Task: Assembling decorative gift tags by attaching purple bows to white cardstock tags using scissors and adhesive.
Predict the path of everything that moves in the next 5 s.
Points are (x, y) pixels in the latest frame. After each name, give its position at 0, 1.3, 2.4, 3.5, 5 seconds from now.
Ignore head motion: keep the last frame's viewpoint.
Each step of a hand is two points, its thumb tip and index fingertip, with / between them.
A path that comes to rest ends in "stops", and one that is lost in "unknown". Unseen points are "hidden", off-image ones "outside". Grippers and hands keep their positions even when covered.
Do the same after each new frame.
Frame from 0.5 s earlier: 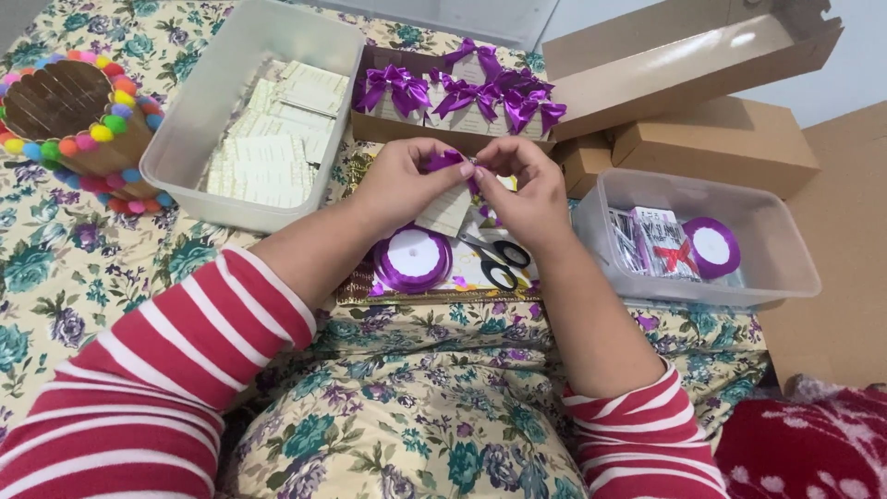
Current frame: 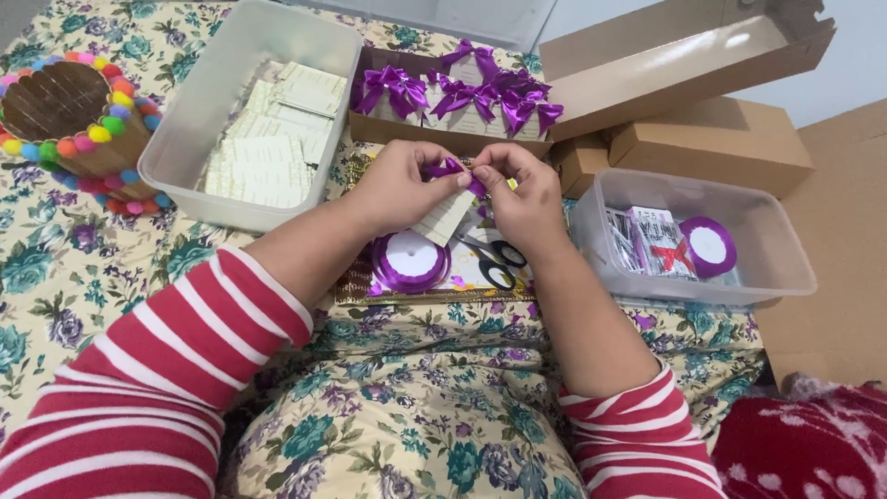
white gift tag with purple bow: (446, 202) (458, 181) (479, 191) (462, 187) (505, 81)
left hand: (462, 184)/(463, 179) (448, 140)/(456, 148) (461, 156)/(461, 161) (452, 160)/(455, 164) (464, 170)/(459, 179)
right hand: (476, 166)/(472, 168) (481, 165)/(484, 166) (466, 192)/(474, 172) (473, 173)/(482, 168) (529, 73)/(519, 53)

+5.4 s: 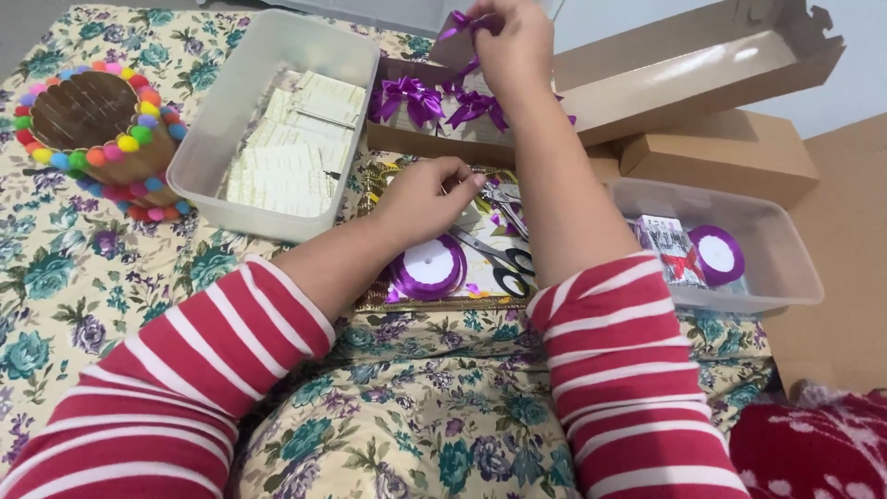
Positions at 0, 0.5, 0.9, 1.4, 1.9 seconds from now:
white gift tag with purple bow: (456, 40) (455, 63) (463, 71) stops
left hand: (476, 182)/(467, 189) (476, 182)/(468, 191) (467, 166)/(466, 186) (411, 116)/(447, 132) (418, 115)/(451, 135)
right hand: (483, 32)/(470, 15) (480, 73)/(460, 47) (506, 34)/outside (459, 241)/(447, 230) (427, 286)/(419, 270)

